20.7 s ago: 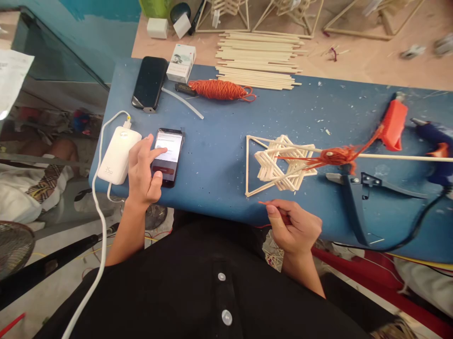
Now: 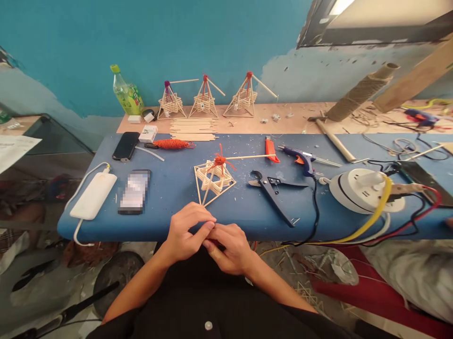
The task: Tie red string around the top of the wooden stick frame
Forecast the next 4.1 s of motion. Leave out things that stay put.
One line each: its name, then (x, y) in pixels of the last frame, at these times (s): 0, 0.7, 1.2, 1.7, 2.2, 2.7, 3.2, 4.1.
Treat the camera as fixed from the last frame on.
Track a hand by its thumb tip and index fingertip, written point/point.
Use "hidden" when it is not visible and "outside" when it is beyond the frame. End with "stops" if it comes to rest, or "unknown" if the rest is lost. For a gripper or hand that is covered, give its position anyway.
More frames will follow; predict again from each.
short red string: hidden (231, 239) (215, 227) (212, 230) (206, 233) (203, 223) (220, 219) (215, 215)
wooden stick pyramid frame: (214, 177) (214, 177) (215, 178) (215, 176) (207, 182) stops
left hand: (210, 220)/(215, 221) (226, 234)/(228, 243) (205, 202)/(202, 202) (201, 201)/(204, 206) (189, 204)/(190, 206) (201, 222)/(201, 227) (205, 225)/(209, 229) (190, 227)/(190, 232)
right hand: (206, 240)/(205, 242) (237, 235)/(234, 236) (225, 226)/(224, 230) (215, 225)/(212, 229) (208, 228)/(205, 231) (208, 221)/(201, 221) (233, 211)/(232, 215) (237, 207)/(237, 208)

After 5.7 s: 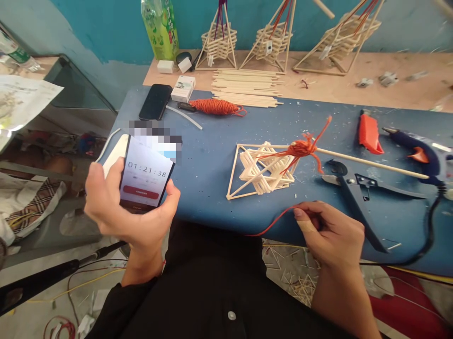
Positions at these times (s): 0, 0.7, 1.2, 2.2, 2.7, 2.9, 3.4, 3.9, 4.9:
short red string: (275, 222) (274, 221) (290, 231) (322, 176) (281, 171) (272, 187) (245, 197) (255, 206) (247, 209)
smartphone with lit screen: (147, 171) (167, 162) (159, 167) stops
left hand: (170, 187)/(101, 159) (180, 170)/(163, 144) (275, 233)/(272, 242) (300, 205)/(300, 209) (284, 198)/(287, 208) (283, 189)/(284, 200) (267, 151)/(263, 142) (300, 142)/(272, 124) (274, 160)/(254, 154)
right hand: (294, 208)/(292, 211) (292, 209)/(290, 213) (304, 229)/(307, 236) (356, 148)/(363, 147) (271, 107)/(281, 100) (271, 105)/(284, 103) (265, 131)/(272, 124) (296, 134)/(286, 140) (279, 142)/(268, 164)

